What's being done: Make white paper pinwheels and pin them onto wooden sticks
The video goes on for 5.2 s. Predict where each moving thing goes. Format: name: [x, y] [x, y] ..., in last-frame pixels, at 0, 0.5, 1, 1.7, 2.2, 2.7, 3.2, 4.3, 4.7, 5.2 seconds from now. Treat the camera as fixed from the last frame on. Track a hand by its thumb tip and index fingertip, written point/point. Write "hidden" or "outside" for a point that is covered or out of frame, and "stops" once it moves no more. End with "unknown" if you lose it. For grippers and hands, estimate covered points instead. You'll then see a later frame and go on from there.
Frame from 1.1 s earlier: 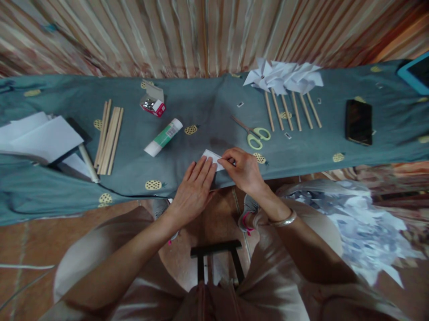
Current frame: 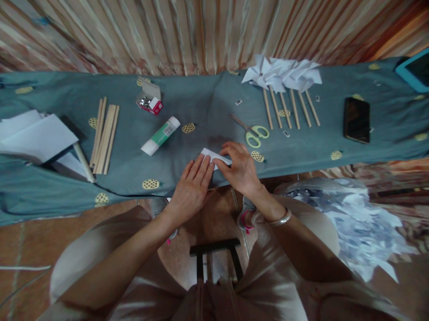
white paper square: [212, 158] [213, 158] [212, 161] [207, 162] [204, 159] [203, 154] [210, 161] [181, 119] [160, 105] [175, 112]
green-handled scissors: [249, 131] [249, 131] [249, 131] [249, 131] [249, 131] [249, 131] [249, 131] [238, 131] [213, 153] [205, 164]
left hand: [211, 188]/[214, 164] [209, 187]/[214, 165] [197, 188]/[203, 167] [187, 183]/[189, 179] [186, 164]/[187, 156] [200, 161]/[197, 174] [209, 167]/[202, 176] [185, 131]/[179, 131] [167, 116]/[161, 118] [176, 123]/[172, 122]
right hand: [215, 157]/[217, 157] [216, 163]/[221, 147] [234, 161]/[234, 148] [220, 164]/[220, 154] [220, 164]/[216, 163] [229, 156]/[227, 151] [232, 143]/[230, 152] [240, 134]/[242, 128] [214, 157]/[208, 155] [202, 178]/[196, 167]

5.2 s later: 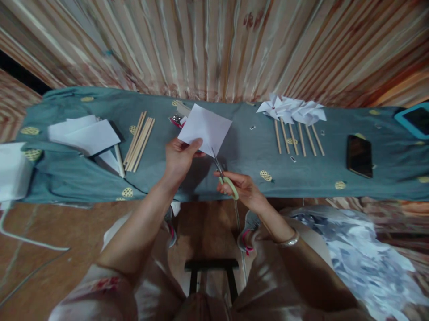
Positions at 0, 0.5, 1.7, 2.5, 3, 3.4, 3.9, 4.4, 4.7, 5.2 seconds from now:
white paper square: [205, 130] [209, 133] [209, 135] [212, 137] [214, 138] [214, 138] [201, 127] [234, 165] [237, 170] [241, 164]
green-handled scissors: [222, 175] [223, 173] [224, 173] [225, 173] [226, 173] [226, 173] [238, 170] [261, 148] [259, 145] [269, 141]
left hand: [204, 138]/[200, 137] [207, 141]/[203, 140] [208, 144]/[204, 142] [210, 147]/[207, 144] [211, 147]/[209, 145] [211, 147]/[209, 145] [200, 139]/[196, 140] [227, 169]/[228, 162] [231, 175]/[231, 171] [234, 175]/[228, 178]
right hand: [220, 185]/[213, 176] [221, 185]/[215, 175] [219, 185]/[215, 176] [218, 185]/[217, 177] [219, 184]/[217, 177] [219, 183]/[217, 176] [236, 177]/[229, 174] [247, 155]/[248, 149] [244, 151]/[249, 146] [250, 148]/[257, 144]

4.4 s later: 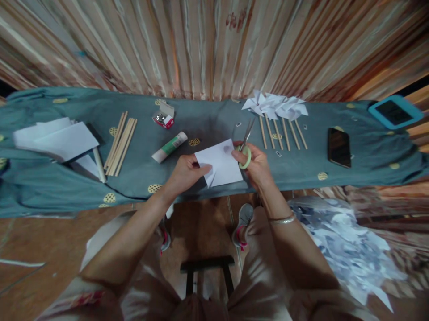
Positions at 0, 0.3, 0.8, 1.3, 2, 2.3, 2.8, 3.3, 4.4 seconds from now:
white paper square: [219, 163] [222, 168] [226, 162] [226, 160] [232, 145] [223, 147] [189, 126] stops
green-handled scissors: [244, 145] [243, 142] [253, 138] [254, 137] [265, 132] [254, 134] [219, 167] [214, 169] [212, 170]
left hand: [213, 168]/[213, 161] [217, 174]/[217, 170] [220, 173]/[215, 177] [217, 172]/[215, 178] [222, 166]/[225, 166] [216, 153]/[218, 156] [177, 135]/[186, 135] stops
right hand: [230, 152]/[233, 146] [228, 149]/[234, 144] [234, 145]/[242, 141] [236, 144]/[245, 140] [248, 134]/[254, 133] [238, 135]/[243, 135] [217, 172]/[210, 173] [209, 180]/[207, 178] [206, 182]/[206, 177]

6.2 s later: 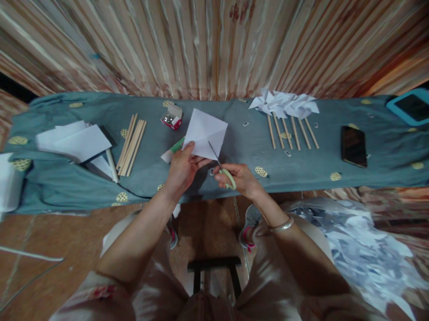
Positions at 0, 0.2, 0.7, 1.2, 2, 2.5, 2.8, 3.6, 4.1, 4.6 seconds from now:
white paper square: [205, 135] [205, 135] [205, 135] [205, 135] [194, 130] [222, 158] [218, 157] [211, 145] [198, 136] [202, 138]
green-handled scissors: [221, 167] [221, 167] [221, 167] [220, 167] [237, 162] [251, 146] [243, 153] [235, 156] [223, 178] [224, 177]
left hand: [195, 141]/[200, 143] [196, 141]/[199, 143] [196, 140]/[200, 143] [196, 141]/[200, 143] [183, 138]/[189, 136] [209, 156]/[209, 160] [207, 151]/[209, 155] [220, 158]/[214, 157] [207, 148]/[200, 144] [211, 151]/[205, 146]
right hand: [213, 177]/[214, 175] [213, 178]/[215, 175] [213, 178]/[214, 175] [211, 179]/[215, 176] [235, 167]/[229, 171] [240, 151]/[240, 151] [232, 162]/[235, 156] [219, 163]/[226, 161] [216, 193]/[220, 190] [216, 189]/[219, 188]

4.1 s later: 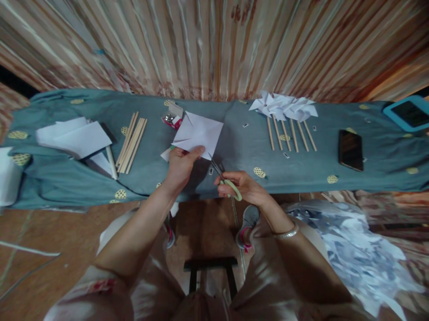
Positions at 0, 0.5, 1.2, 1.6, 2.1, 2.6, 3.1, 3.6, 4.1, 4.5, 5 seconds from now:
white paper square: [198, 136] [202, 138] [202, 137] [206, 139] [206, 140] [208, 141] [209, 141] [208, 141] [203, 137] [202, 132] [228, 166]
green-handled scissors: [222, 177] [223, 177] [222, 175] [223, 174] [223, 174] [223, 173] [223, 173] [223, 172] [223, 174] [244, 162] [257, 144]
left hand: [206, 147]/[200, 143] [211, 150]/[205, 146] [210, 151]/[205, 147] [212, 152]/[207, 148] [213, 153]/[208, 148] [214, 155]/[209, 155] [215, 155]/[209, 157] [215, 154]/[211, 155] [212, 151]/[206, 149] [205, 146]/[201, 145] [223, 171]/[223, 171]
right hand: [215, 192]/[218, 189] [214, 188]/[217, 187] [214, 187]/[217, 187] [215, 187]/[217, 186] [214, 186]/[217, 185] [214, 185]/[218, 185] [214, 183]/[217, 184] [213, 183]/[216, 182] [214, 187]/[218, 185] [238, 169]/[236, 170] [239, 149]/[243, 144]

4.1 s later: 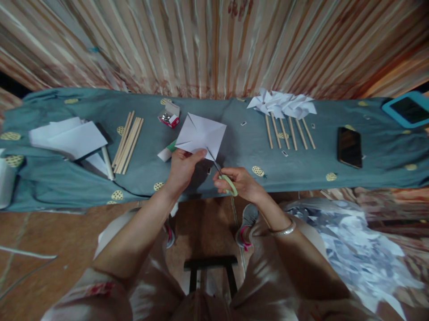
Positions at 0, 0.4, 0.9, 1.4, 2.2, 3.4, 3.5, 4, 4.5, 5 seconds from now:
white paper square: [200, 136] [199, 131] [226, 165] [229, 161] [243, 145] [205, 135] [196, 131] [192, 129] stops
green-handled scissors: [221, 174] [242, 161] [256, 143] [260, 140] [281, 133] [238, 141] [224, 155] [213, 169] stops
left hand: [209, 151]/[204, 148] [202, 145]/[199, 145] [221, 171]/[221, 170] [221, 169]/[220, 170] [216, 154]/[216, 153] [197, 137]/[200, 130] [188, 133]/[193, 128] [184, 133]/[187, 125] stops
right hand: [211, 187]/[216, 185] [236, 168]/[234, 170] [237, 148]/[241, 143] [241, 145]/[246, 143] [259, 134]/[265, 134] [227, 138]/[226, 147] [213, 159]/[215, 163] [203, 181]/[207, 181] stops

